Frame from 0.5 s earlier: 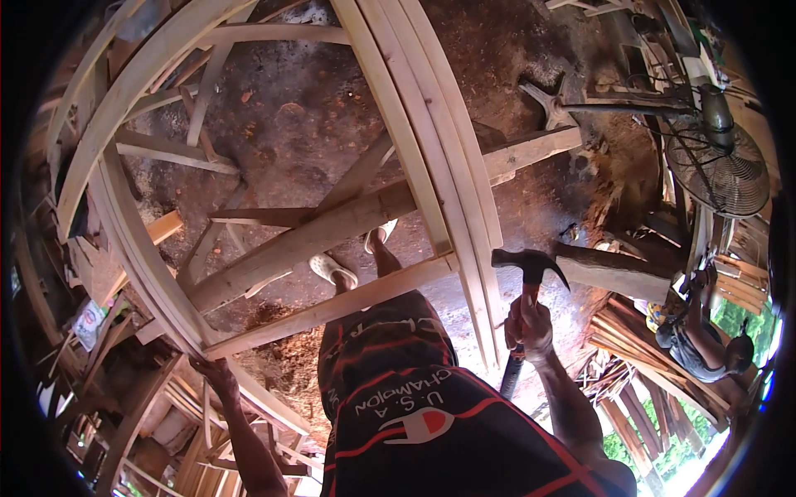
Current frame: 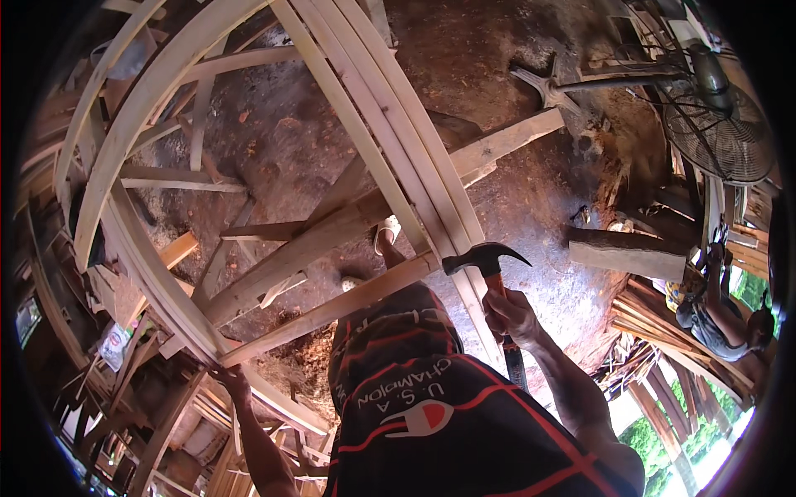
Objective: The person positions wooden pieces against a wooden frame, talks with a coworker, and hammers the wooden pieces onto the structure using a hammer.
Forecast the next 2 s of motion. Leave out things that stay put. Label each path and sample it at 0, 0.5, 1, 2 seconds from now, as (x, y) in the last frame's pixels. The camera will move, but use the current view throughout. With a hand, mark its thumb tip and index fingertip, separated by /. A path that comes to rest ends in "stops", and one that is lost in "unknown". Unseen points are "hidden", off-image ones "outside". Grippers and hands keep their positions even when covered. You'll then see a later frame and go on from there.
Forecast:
claw hammer with orange and black handle: (500, 309) (525, 315) (512, 312) (509, 256)
left hand: (234, 361)/(206, 364) (242, 354)/(208, 349) (244, 346)/(210, 340) (212, 295)/(200, 294)
right hand: (491, 291)/(489, 313) (516, 290)/(516, 296) (504, 281)/(505, 288) (496, 229)/(500, 232)

